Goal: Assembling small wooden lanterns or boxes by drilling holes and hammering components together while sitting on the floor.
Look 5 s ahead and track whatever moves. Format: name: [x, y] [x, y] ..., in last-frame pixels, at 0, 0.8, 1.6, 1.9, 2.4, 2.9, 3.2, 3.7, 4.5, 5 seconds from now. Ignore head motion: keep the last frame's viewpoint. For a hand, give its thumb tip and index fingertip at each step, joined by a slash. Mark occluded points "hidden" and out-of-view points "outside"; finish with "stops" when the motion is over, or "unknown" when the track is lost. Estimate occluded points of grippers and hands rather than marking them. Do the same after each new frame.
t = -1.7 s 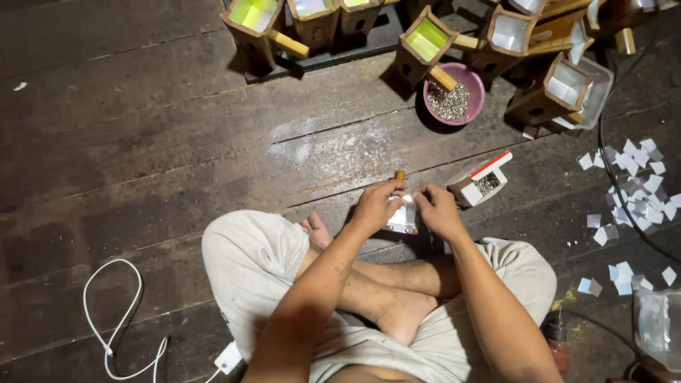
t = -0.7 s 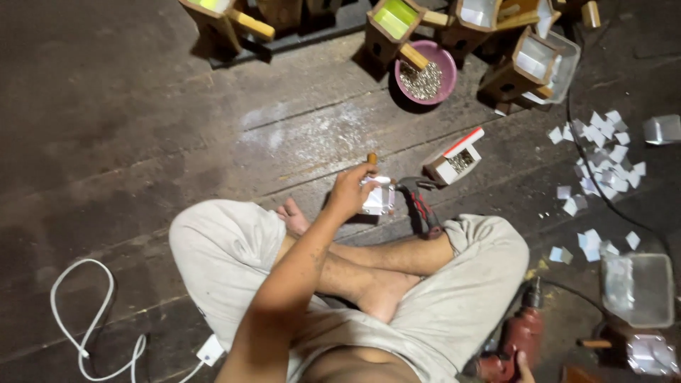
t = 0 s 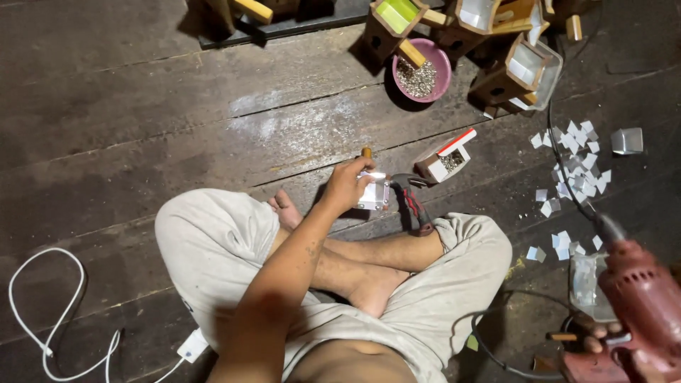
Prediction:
red electric drill: [642, 303] [440, 167] [421, 163] [411, 160] [394, 157] [384, 159] [394, 157] [402, 158] [399, 159] [397, 161]
right hand: [657, 282]/[615, 280] [486, 214]/[500, 155] [474, 209]/[483, 148] [467, 201]/[474, 142] [453, 201]/[456, 143] [449, 202]/[453, 144] [458, 205]/[461, 144] [461, 208]/[474, 149] [459, 211]/[471, 154] [460, 211]/[472, 156]

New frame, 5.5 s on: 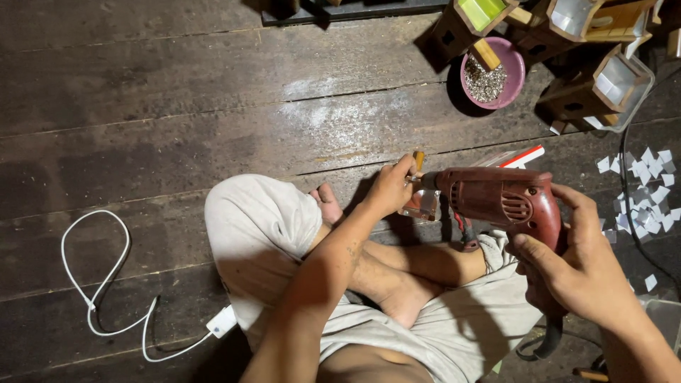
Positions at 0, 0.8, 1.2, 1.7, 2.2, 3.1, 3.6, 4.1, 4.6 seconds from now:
red electric drill: [504, 200] [496, 208] [607, 248] [544, 350] [537, 362] [554, 346] stops
right hand: [524, 246]/[549, 189] [514, 242]/[544, 191] [558, 267]/[597, 204] unknown

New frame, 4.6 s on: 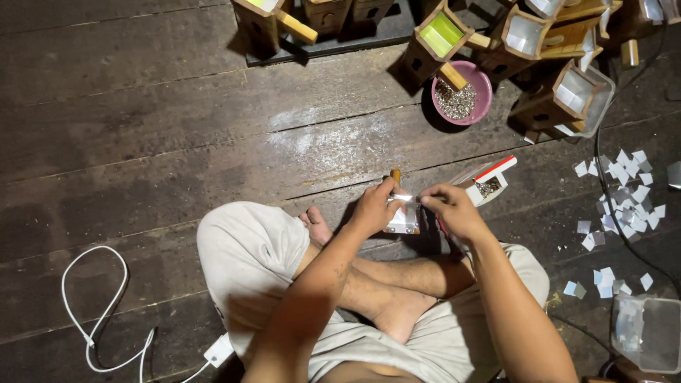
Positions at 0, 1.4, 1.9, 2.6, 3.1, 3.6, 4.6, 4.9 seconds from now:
red and black claw hammer: [442, 228] [464, 219] [442, 215] [435, 219] [436, 213] [431, 206] [460, 231] [461, 231]
right hand: [425, 202]/[423, 197] [448, 242]/[465, 218] [434, 250]/[444, 222] [431, 246]/[439, 215] [432, 249]/[436, 211] [433, 248]/[437, 213] [470, 216]/[473, 209] [478, 195]/[479, 191]

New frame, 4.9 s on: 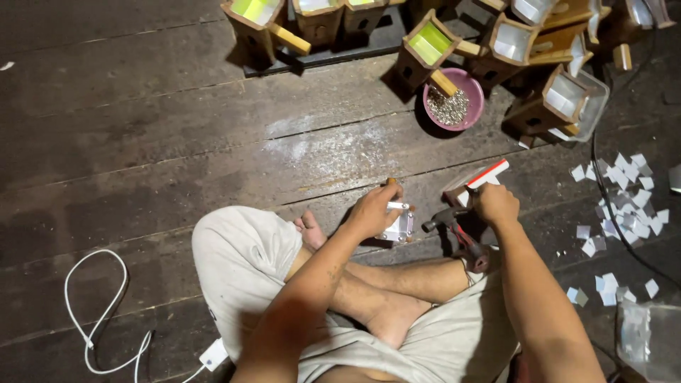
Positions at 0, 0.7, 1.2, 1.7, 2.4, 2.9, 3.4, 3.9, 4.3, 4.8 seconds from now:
red and black claw hammer: [461, 234] [461, 234] [461, 234] [461, 234] [461, 234] [461, 234] [456, 229] [437, 224] [411, 220] [410, 216]
left hand: [398, 214]/[399, 198] [390, 211]/[393, 195] [390, 209]/[388, 196] [391, 208]/[384, 196] [389, 206]/[381, 196] [389, 205]/[380, 197] [390, 207]/[382, 199] [389, 204]/[379, 196] [385, 206]/[379, 198] [383, 206]/[377, 198]
right hand: [480, 200]/[482, 196] [486, 195]/[491, 193] [484, 195]/[487, 188] [413, 203]/[410, 198] [401, 196]/[401, 197] [393, 198]/[400, 193] [459, 242]/[472, 236] [434, 247]/[455, 211] [407, 241]/[412, 220] [407, 239]/[408, 219]

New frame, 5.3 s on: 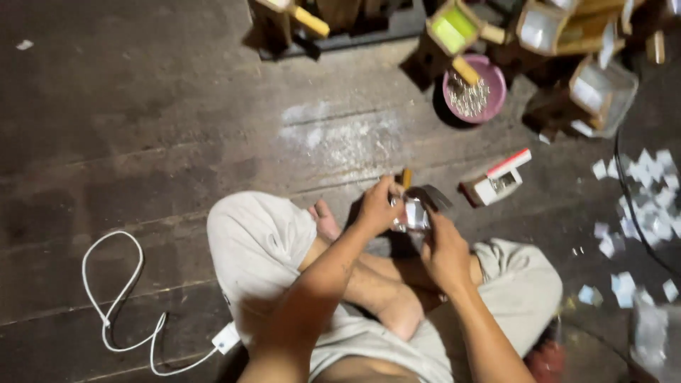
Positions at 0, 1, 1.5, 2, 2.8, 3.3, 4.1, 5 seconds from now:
red and black claw hammer: [432, 211] [462, 220] [446, 224] [449, 228] [458, 240] stops
wooden box with peg and shiny top: [413, 214] [407, 214] [401, 215] [408, 221] [411, 221] [445, 239] outside outside
left hand: [399, 197]/[394, 189] [418, 209]/[425, 208] [400, 205]/[403, 208] [402, 208]/[410, 204] [404, 220]/[398, 191] [426, 224]/[429, 206] [480, 314]/[490, 300] [573, 369]/[587, 355]
right hand: [426, 235]/[430, 209] [447, 230]/[453, 215] [440, 228]/[445, 218] [444, 228]/[455, 213] [496, 186]/[504, 181] [436, 243]/[450, 215] outside outside

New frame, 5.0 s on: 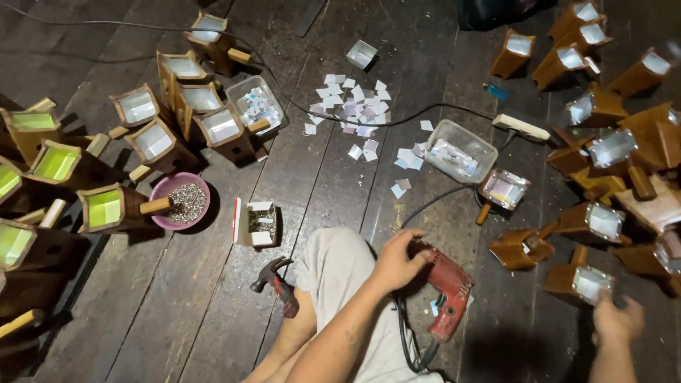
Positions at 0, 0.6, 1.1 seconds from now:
left hand: [423, 255]/[420, 233] [365, 239]/[359, 226] [311, 305]/[301, 290]
right hand: [607, 291]/[617, 298] [462, 263]/[466, 253] [427, 302]/[433, 283]

